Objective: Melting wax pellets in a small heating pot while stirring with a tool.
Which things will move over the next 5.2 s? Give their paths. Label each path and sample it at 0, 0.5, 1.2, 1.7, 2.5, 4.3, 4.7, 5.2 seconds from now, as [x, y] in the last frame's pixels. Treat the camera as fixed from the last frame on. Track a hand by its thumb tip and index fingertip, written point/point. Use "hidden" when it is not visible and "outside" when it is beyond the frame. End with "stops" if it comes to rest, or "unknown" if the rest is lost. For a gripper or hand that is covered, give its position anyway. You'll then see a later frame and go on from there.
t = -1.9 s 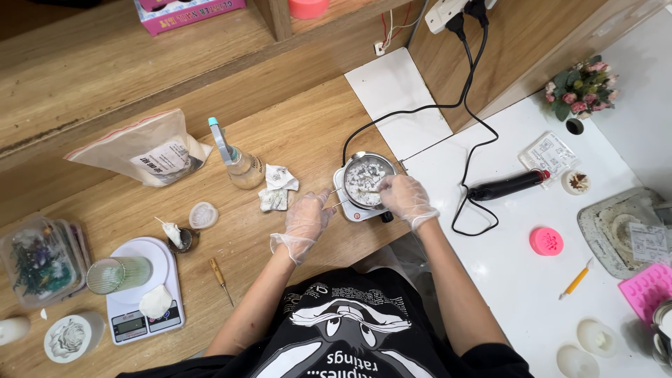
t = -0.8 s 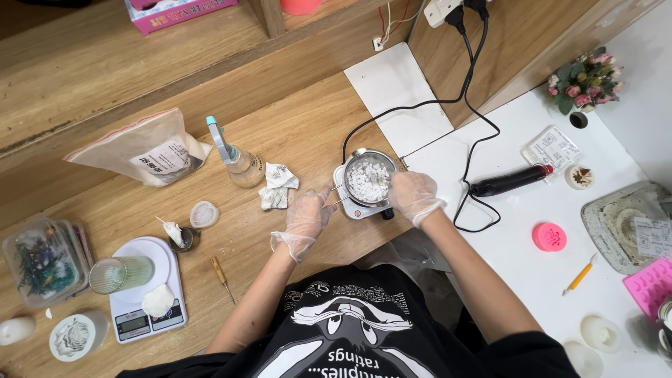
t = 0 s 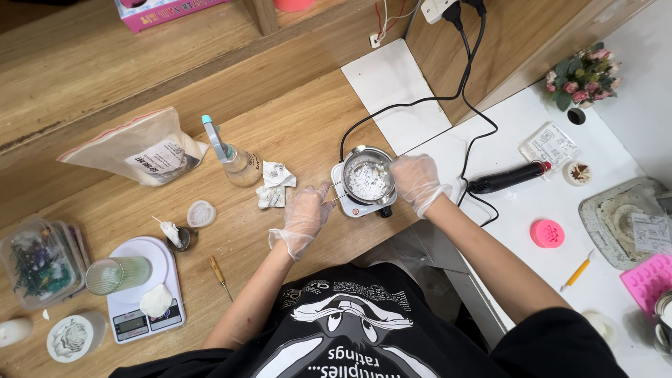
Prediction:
gold metal stirring spoon: [388, 170] [387, 176] [380, 180] [385, 185] [389, 180] [381, 167] [367, 177] [370, 182]
right hand: [396, 169]/[402, 171] [391, 183]/[390, 183] [393, 182]/[394, 183] [398, 178]/[399, 176] [390, 213]/[390, 210] [381, 170]/[376, 170] [374, 175]/[367, 175] [371, 181]/[365, 180]

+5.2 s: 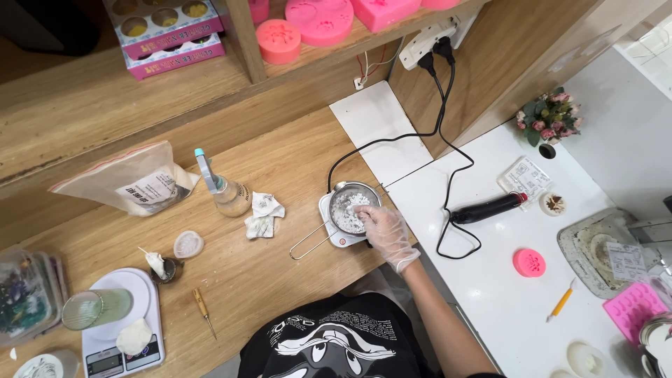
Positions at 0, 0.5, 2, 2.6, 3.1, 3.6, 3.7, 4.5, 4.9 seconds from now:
gold metal stirring spoon: [360, 213] [370, 196] [363, 210] [370, 201] [378, 209] [375, 189] [373, 188] [379, 210] [372, 207]
right hand: [361, 213]/[355, 212] [373, 202]/[368, 202] [376, 207]/[373, 208] [381, 204]/[376, 203] [382, 212]/[378, 211] [383, 190]/[385, 187] [384, 189]/[385, 184] [386, 211]/[391, 212] [380, 220]/[382, 217]

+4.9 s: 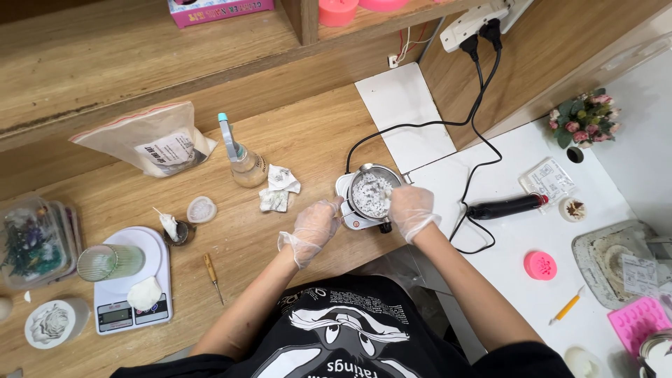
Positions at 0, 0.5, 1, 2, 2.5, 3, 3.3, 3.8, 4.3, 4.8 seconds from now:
gold metal stirring spoon: [387, 195] [397, 188] [391, 180] [392, 187] [380, 190] [387, 198] [396, 199] [403, 182] [394, 186] [386, 182]
right hand: [395, 209]/[397, 207] [406, 193]/[407, 195] [400, 187]/[399, 186] [405, 190]/[408, 192] [391, 201]/[391, 202] [401, 204]/[394, 201] [410, 205]/[401, 203] [415, 191]/[411, 190] [404, 195]/[399, 193] [394, 190]/[388, 190]

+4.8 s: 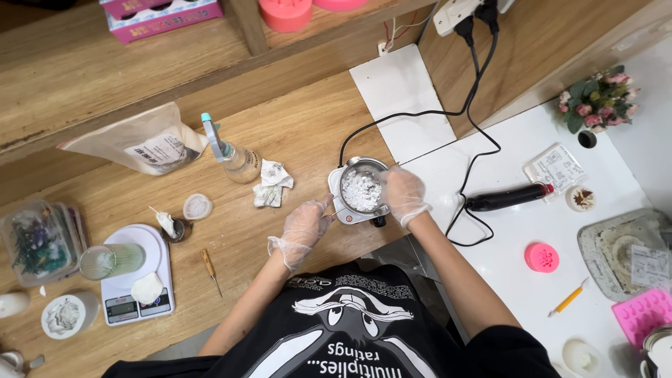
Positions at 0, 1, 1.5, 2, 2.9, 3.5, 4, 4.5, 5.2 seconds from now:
gold metal stirring spoon: [376, 176] [374, 183] [376, 187] [383, 174] [361, 203] [349, 181] [352, 186] [355, 193] [349, 184]
left hand: [332, 219]/[331, 196] [332, 219]/[331, 195] [332, 219]/[329, 195] [332, 220]/[329, 196] [361, 224]/[355, 191] [333, 180]/[331, 184] [336, 179]/[333, 185] [342, 181]/[340, 188] [338, 179]/[336, 183]
right hand: [385, 184]/[379, 184] [384, 195]/[384, 194] [389, 189]/[389, 189] [392, 184]/[387, 183] [370, 198]/[365, 199] [391, 199]/[401, 203] [387, 203]/[386, 212] stops

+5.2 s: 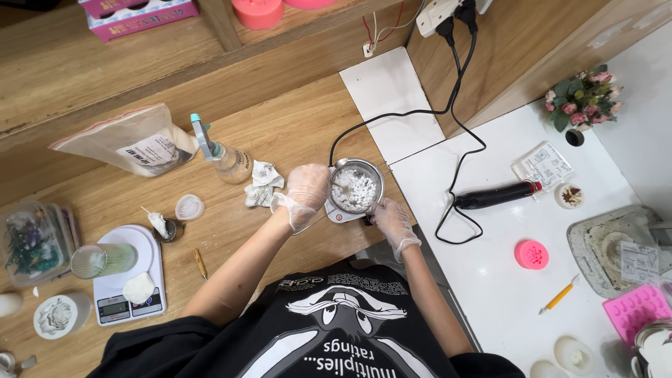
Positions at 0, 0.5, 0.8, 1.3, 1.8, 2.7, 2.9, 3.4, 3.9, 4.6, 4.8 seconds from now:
gold metal stirring spoon: [334, 184] [337, 193] [345, 175] [337, 171] [340, 196] [346, 182] [340, 196] [338, 197] [341, 199] [332, 187] [345, 180]

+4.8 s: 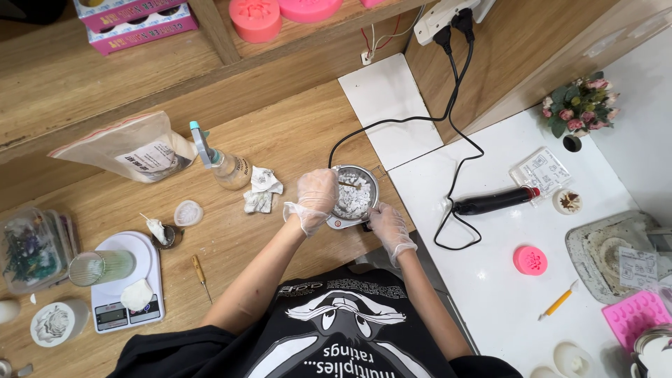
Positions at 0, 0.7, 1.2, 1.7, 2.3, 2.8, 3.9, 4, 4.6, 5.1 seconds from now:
gold metal stirring spoon: [345, 185] [345, 185] [334, 181] [332, 194] [332, 189] [336, 206] [362, 185] [359, 192] [354, 194] [350, 192]
left hand: [330, 181]/[329, 185] [332, 181]/[330, 186] [320, 181]/[320, 185] [317, 185]/[316, 188] [317, 185]/[317, 188] [322, 192]/[322, 194] [313, 234]/[308, 208] [313, 233]/[309, 212] [306, 231]/[306, 204] [305, 228]/[306, 202]
right hand: [369, 209]/[369, 216] [369, 209]/[370, 216] [369, 209]/[370, 217] [369, 209]/[369, 214] [370, 208]/[370, 216] [369, 209]/[369, 215] [370, 188]/[367, 180] [363, 193]/[356, 185] [364, 194]/[356, 192] [361, 185]/[354, 186]

